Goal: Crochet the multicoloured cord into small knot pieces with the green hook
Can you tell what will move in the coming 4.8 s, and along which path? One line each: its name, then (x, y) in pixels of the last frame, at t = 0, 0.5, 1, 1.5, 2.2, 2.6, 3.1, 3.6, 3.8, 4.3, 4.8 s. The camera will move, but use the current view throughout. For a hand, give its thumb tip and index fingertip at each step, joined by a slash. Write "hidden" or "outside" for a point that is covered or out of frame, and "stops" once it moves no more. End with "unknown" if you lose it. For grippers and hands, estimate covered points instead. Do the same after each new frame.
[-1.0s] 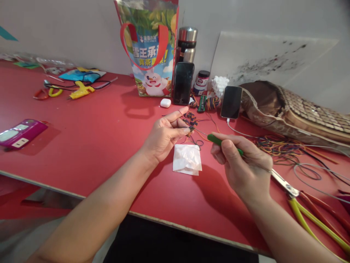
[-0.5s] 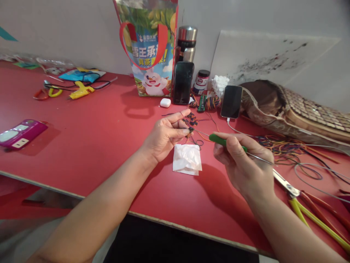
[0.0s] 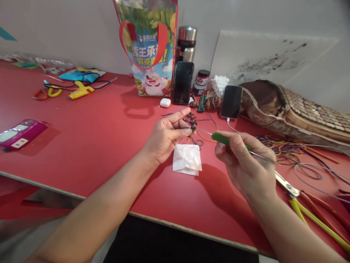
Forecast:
multicoloured cord knot piece: (192, 130) (194, 130) (194, 131) (196, 130) (202, 130) (201, 128) (198, 125) (198, 128) (199, 129) (199, 133) (200, 133)
left hand: (194, 131)/(193, 111) (197, 132)/(195, 109) (198, 132)/(197, 108) (201, 131)/(196, 107) (206, 132)/(200, 106) (204, 129)/(197, 104) (200, 125)/(193, 102) (200, 125)/(196, 103) (199, 126)/(196, 102) (200, 130)/(199, 104) (203, 128)/(203, 106)
right hand: (231, 136)/(221, 135) (232, 135)/(223, 135) (229, 138)/(220, 135) (233, 133)/(222, 134) (235, 127)/(217, 131) (232, 128)/(219, 130) (237, 129)/(223, 129) (237, 131)/(226, 130) (235, 132)/(226, 131) (236, 134)/(229, 134) (235, 134)/(227, 138)

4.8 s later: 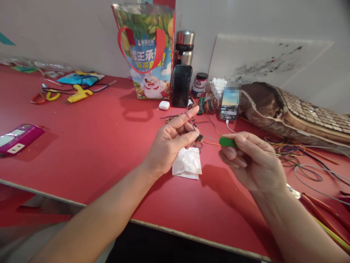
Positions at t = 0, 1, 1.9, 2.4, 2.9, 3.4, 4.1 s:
green-handled crochet hook: (237, 145) (228, 143) (228, 145) (230, 145) (227, 147) (226, 145) (223, 143)
multicoloured cord knot piece: (199, 137) (205, 136) (206, 142) (205, 138) (207, 142) (206, 141) (211, 139)
left hand: (203, 132)/(202, 109) (207, 135)/(201, 109) (207, 139)/(205, 108) (204, 136)/(203, 107) (211, 143)/(207, 111) (208, 140)/(206, 112) (212, 141)/(204, 113)
right hand: (234, 138)/(227, 142) (233, 134)/(219, 134) (230, 139)/(216, 137) (233, 134)/(215, 137) (228, 141)/(216, 142) (225, 135)/(216, 145) (225, 132)/(226, 146)

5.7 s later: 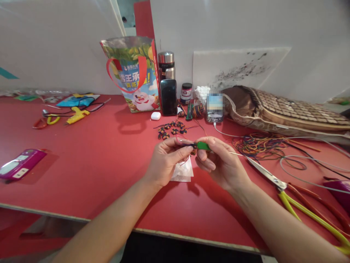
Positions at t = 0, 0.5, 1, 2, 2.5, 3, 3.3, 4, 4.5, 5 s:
green-handled crochet hook: (211, 148) (210, 148) (214, 151) (216, 150) (223, 149) (225, 147) (225, 148) (219, 147) (216, 147) (214, 150)
multicoloured cord knot piece: (194, 148) (192, 151) (194, 155) (198, 156) (196, 155) (193, 150) (192, 149) (192, 146) stops
left hand: (196, 147)/(191, 146) (196, 148)/(188, 149) (198, 153)/(189, 152) (199, 152)/(192, 151) (198, 149)/(191, 150) (192, 145)/(187, 147) (193, 145)/(187, 146) (194, 145)/(191, 144) (194, 147)/(190, 128) (196, 150)/(177, 116)
right hand: (207, 140)/(199, 144) (198, 147)/(196, 143) (194, 151)/(199, 153) (204, 144)/(204, 152) (211, 144)/(208, 150) (212, 140)/(211, 147) (210, 140)/(208, 146) (209, 139)/(206, 142) (207, 138)/(203, 142) (204, 144)/(202, 140)

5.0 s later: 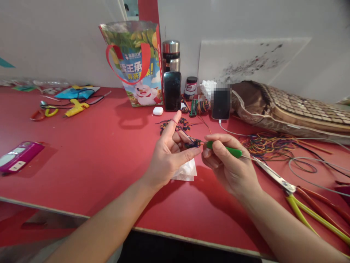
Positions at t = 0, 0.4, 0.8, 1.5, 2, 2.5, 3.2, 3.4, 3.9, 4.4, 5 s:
green-handled crochet hook: (224, 149) (225, 150) (223, 155) (224, 153) (227, 136) (227, 142) (220, 151) (220, 152) (217, 150) (216, 147) (221, 145)
multicoloured cord knot piece: (196, 144) (196, 147) (198, 150) (195, 153) (200, 139) (205, 145) (190, 148) (193, 143) (190, 141) (190, 141) (187, 139)
left hand: (203, 148)/(182, 111) (206, 152)/(168, 108) (213, 158)/(172, 108) (184, 133)/(174, 114) (178, 127)/(183, 134) (203, 153)/(197, 150) (189, 143)/(197, 138) (197, 140)/(198, 134) (201, 147)/(195, 134) (199, 143)/(195, 133) (191, 139)/(190, 130)
right hand: (214, 142)/(209, 138) (213, 143)/(208, 141) (201, 149)/(198, 145) (200, 149)/(200, 148) (206, 132)/(207, 128) (213, 140)/(210, 138) (198, 147)/(198, 141) (199, 147)/(197, 140) (206, 146)/(199, 135) (211, 144)/(204, 135) (217, 140)/(206, 135)

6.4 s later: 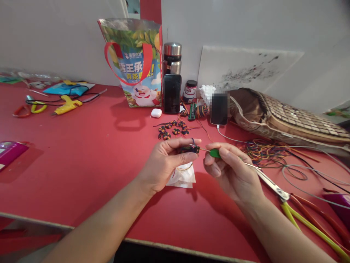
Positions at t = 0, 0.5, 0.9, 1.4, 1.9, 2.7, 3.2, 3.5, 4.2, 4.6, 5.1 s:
green-handled crochet hook: (224, 156) (213, 151) (218, 159) (218, 157) (218, 152) (221, 166) (218, 164) (218, 162) (221, 158) (219, 158) (216, 155)
left hand: (204, 155)/(199, 143) (197, 147)/(194, 138) (197, 149)/(192, 138) (197, 150)/(192, 138) (196, 149)/(193, 139) (196, 150)/(193, 137) (196, 147)/(190, 134) (201, 150)/(191, 134) (202, 151)/(194, 130) (204, 154)/(194, 135) (205, 157)/(196, 133)
right hand: (218, 149)/(210, 147) (212, 144)/(203, 143) (212, 156)/(203, 148) (215, 151)/(206, 145) (216, 146)/(203, 142) (210, 165)/(202, 153) (207, 160)/(199, 147) (211, 156)/(203, 146) (215, 150)/(205, 146) (213, 151)/(203, 146) (216, 146)/(206, 143)

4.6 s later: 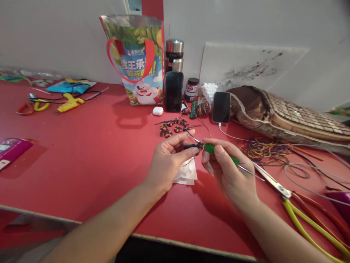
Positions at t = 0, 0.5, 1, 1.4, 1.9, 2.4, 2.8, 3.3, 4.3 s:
green-handled crochet hook: (221, 154) (218, 151) (226, 158) (227, 159) (226, 156) (222, 154) (223, 152) (228, 154) (236, 153)
multicoloured cord knot piece: (196, 147) (198, 149) (197, 149) (197, 150) (196, 148) (198, 146) (200, 153) (202, 158) (199, 158)
left hand: (206, 150)/(196, 132) (207, 153)/(198, 130) (207, 150)/(199, 127) (208, 151)/(199, 128) (205, 149)/(196, 127) (206, 147)/(197, 131) (206, 156)/(202, 134) (209, 162)/(208, 139) (205, 163)/(207, 139)
right hand: (215, 147)/(205, 142) (219, 142)/(208, 140) (219, 155)/(216, 151) (221, 154)/(217, 152) (223, 149)/(216, 150) (223, 146)/(213, 144) (225, 134)/(216, 154) (229, 136)/(217, 153) (232, 135)/(222, 151)

